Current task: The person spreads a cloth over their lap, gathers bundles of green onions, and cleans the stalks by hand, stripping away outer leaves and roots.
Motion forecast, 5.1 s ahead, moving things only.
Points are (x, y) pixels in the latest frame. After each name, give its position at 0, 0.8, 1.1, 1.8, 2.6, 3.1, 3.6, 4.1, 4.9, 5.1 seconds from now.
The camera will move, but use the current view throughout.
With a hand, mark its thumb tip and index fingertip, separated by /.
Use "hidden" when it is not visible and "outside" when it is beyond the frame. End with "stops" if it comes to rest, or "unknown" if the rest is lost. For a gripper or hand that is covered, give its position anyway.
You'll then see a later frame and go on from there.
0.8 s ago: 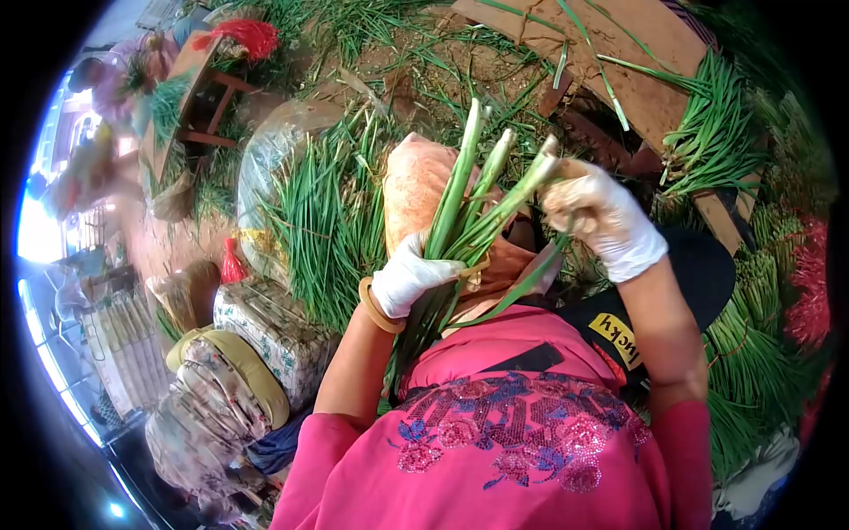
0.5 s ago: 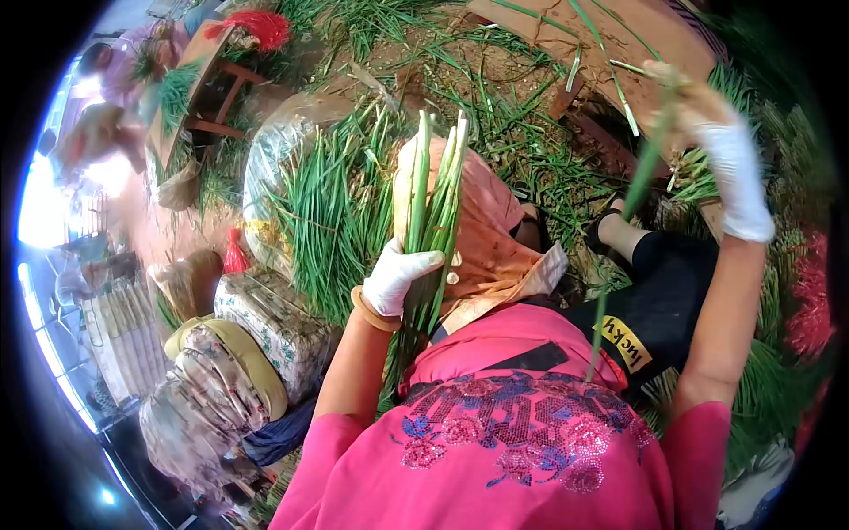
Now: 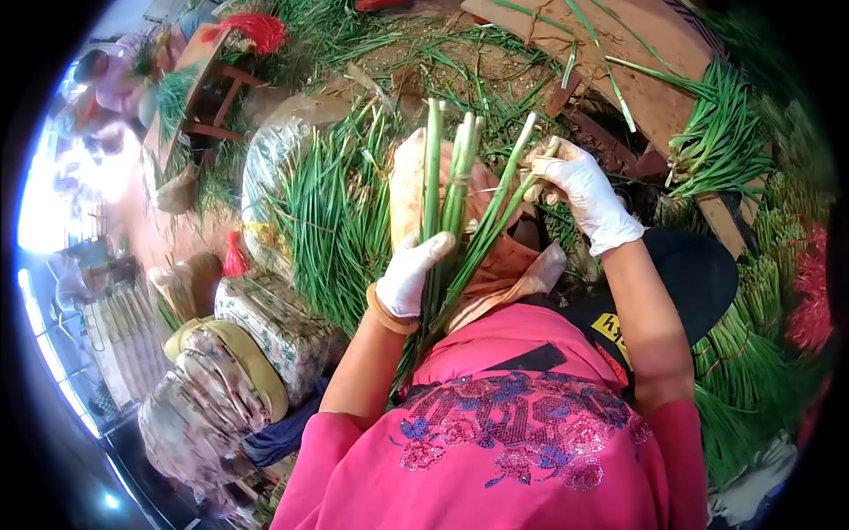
bunch of green onions: (448, 238) (456, 227) (431, 236) (416, 233) (440, 238) (459, 216) (438, 216) (454, 230) (437, 211) (434, 205)
bunch of cleaned green onions: hidden hidden hidden hidden hidden hidden hidden (561, 260) (573, 279) (574, 274)
green onion outer leaf: hidden (515, 269) (530, 230) hidden hidden hidden hidden hidden hidden hidden
left hand: (450, 236)/(468, 224) (480, 247)/(478, 203) (446, 252)/(452, 212) (423, 260)/(436, 219) (451, 215)/(449, 181) (485, 224)/(467, 181) (458, 213)/(453, 162) (482, 224)/(484, 181) (469, 219)/(453, 147) (464, 205)/(456, 149)
right hand: (532, 159)/(524, 158) (529, 215)/(532, 220) (601, 186)/(623, 188) (560, 229)/(564, 215) (500, 154)/(496, 158) (488, 151)/(479, 148) (550, 147)/(551, 151) (501, 182)/(497, 188) (504, 131)/(505, 131) (499, 136)/(498, 137)

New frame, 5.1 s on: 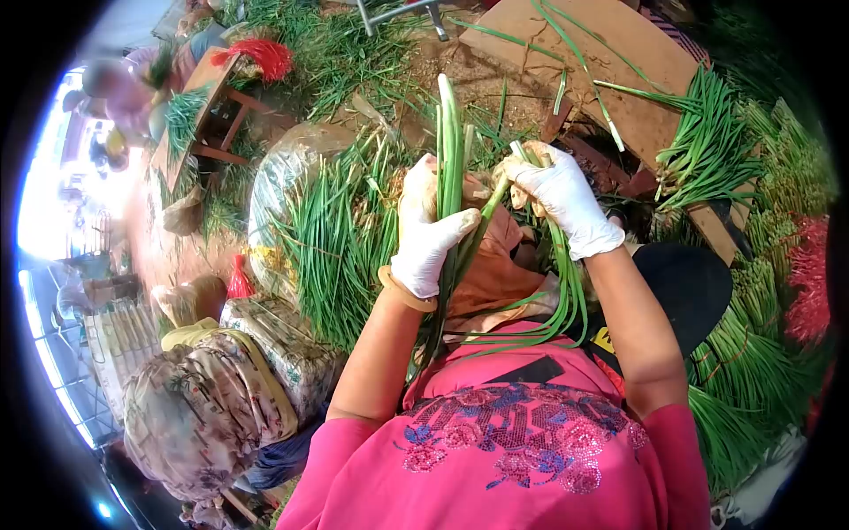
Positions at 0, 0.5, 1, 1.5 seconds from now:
bunch of green onions: (451, 219) (450, 209) (446, 202) (474, 218)
bunch of cleaned green onions: (568, 272) (548, 243) (551, 252) (547, 241)
left hand: (476, 217)/(468, 173) (478, 203)/(471, 170) (472, 177)/(474, 153) (498, 202)/(502, 179)
right hand: (503, 162)/(501, 163) (568, 109)/(561, 126) (524, 131)/(519, 139) (545, 115)/(543, 121)

